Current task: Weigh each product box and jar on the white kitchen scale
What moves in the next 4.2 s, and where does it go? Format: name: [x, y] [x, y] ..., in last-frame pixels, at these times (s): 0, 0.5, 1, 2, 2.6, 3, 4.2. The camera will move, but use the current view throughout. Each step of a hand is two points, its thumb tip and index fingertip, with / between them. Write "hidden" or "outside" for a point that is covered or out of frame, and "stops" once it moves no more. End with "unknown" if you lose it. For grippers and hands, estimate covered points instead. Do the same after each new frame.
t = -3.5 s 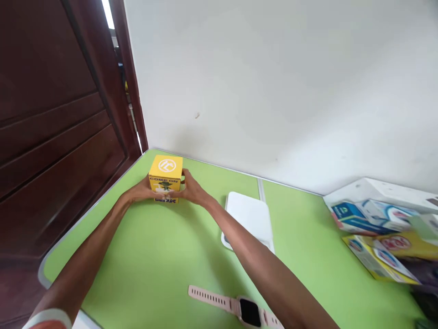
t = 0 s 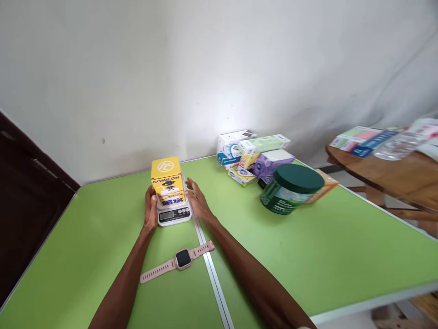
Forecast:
yellow carton box: [168, 180] [166, 178] [231, 195] [342, 205] [339, 212] stops
green jar with lid: [290, 188] [290, 188] [290, 188] [290, 188] [293, 186] [283, 193] [173, 183]
left hand: [155, 196]/[159, 185] [174, 195]/[165, 179] [237, 220]/[219, 185] [328, 238]/[322, 207] [299, 211]/[272, 177] [284, 217]/[263, 186] [165, 197]/[152, 183]
right hand: [184, 190]/[186, 178] [166, 199]/[173, 170] [236, 218]/[240, 185] [359, 220]/[358, 216] [300, 213]/[301, 203] unknown

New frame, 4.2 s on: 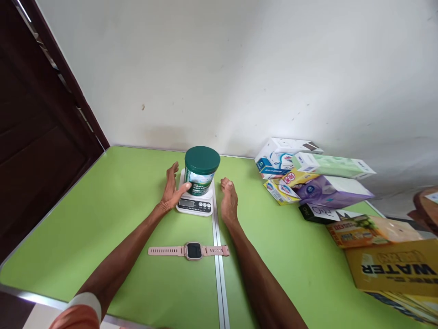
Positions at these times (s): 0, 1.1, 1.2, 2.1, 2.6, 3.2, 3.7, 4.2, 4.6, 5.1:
green jar with lid: [201, 171] [200, 170] [200, 170] [201, 171] [196, 157] [118, 157] [119, 145] [117, 140] stops
left hand: [191, 183]/[179, 163] [171, 176]/[174, 168] [171, 176]/[174, 168] [200, 190]/[180, 163] [200, 184]/[185, 156] [133, 172]/[119, 161] [130, 158]/[115, 149] [121, 168]/[112, 166] [252, 206]/[243, 183] [290, 198]/[276, 175]

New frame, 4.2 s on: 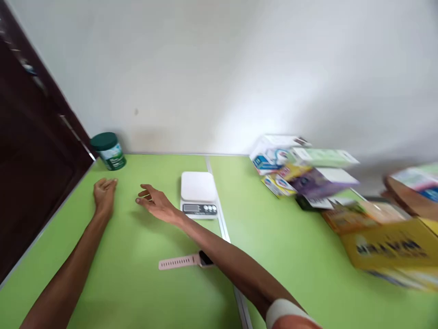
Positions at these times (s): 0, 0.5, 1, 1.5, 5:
small yellow and white soap box: [279, 186] [279, 186] [285, 183] [274, 197] [202, 187]
left hand: [118, 179]/[108, 178] [263, 208]/[250, 185] [290, 194]/[274, 172] [265, 208]/[261, 186] [187, 185]/[178, 175]
right hand: [130, 202]/[137, 186] [285, 215]/[280, 204] [279, 193]/[299, 185] [270, 201]/[275, 193] unknown

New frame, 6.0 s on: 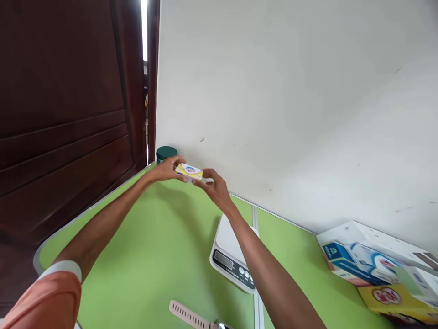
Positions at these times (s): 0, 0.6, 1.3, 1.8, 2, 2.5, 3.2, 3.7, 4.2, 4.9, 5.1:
small yellow and white soap box: [189, 172] [166, 145] [169, 146] stops
purple and white tissue pack: outside outside outside outside outside outside [295, 247] [249, 224] [244, 221] stops
left hand: [187, 182]/[186, 165] [171, 150]/[164, 140] [238, 225]/[238, 211] outside outside outside [316, 266]/[298, 221] [251, 233]/[244, 200] [212, 209]/[214, 204] [215, 213]/[216, 208] [216, 214]/[216, 209]

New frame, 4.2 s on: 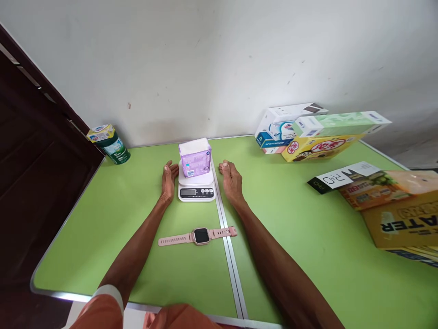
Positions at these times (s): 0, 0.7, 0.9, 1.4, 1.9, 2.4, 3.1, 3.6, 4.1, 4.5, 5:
purple and white tissue pack: [195, 158] [195, 158] [195, 158] [195, 158] [195, 159] [200, 158] [137, 153] [135, 147] [132, 146] stops
left hand: [163, 165]/[172, 160] [168, 166]/[174, 163] [169, 166]/[175, 163] [171, 166]/[176, 164] [185, 171]/[174, 159] [198, 174]/[187, 159] [143, 162]/[132, 159] [140, 159]/[134, 158] unknown
right hand: [226, 164]/[218, 163] [223, 165]/[218, 167] [222, 165]/[217, 168] [223, 165]/[217, 169] [222, 165]/[218, 161] [204, 167]/[206, 161] [141, 158]/[142, 155] [137, 152]/[138, 155] [134, 160]/[140, 157] [248, 181]/[243, 173] unknown

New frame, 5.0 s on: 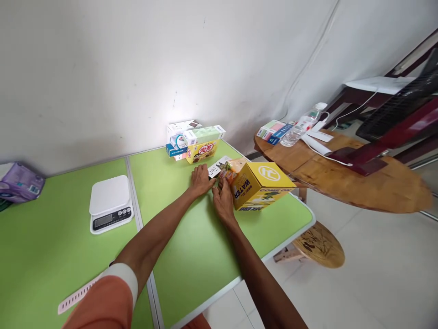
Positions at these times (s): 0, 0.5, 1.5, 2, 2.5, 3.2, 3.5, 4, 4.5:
slim black and white box: [217, 169] [185, 191] [112, 188] stops
left hand: [214, 180]/[210, 169] [172, 204]/[173, 195] [93, 198]/[87, 185] [61, 199]/[82, 192] [66, 199]/[86, 192] [75, 198]/[86, 191] [82, 198]/[88, 191] [85, 198]/[91, 193] [98, 200]/[93, 191]

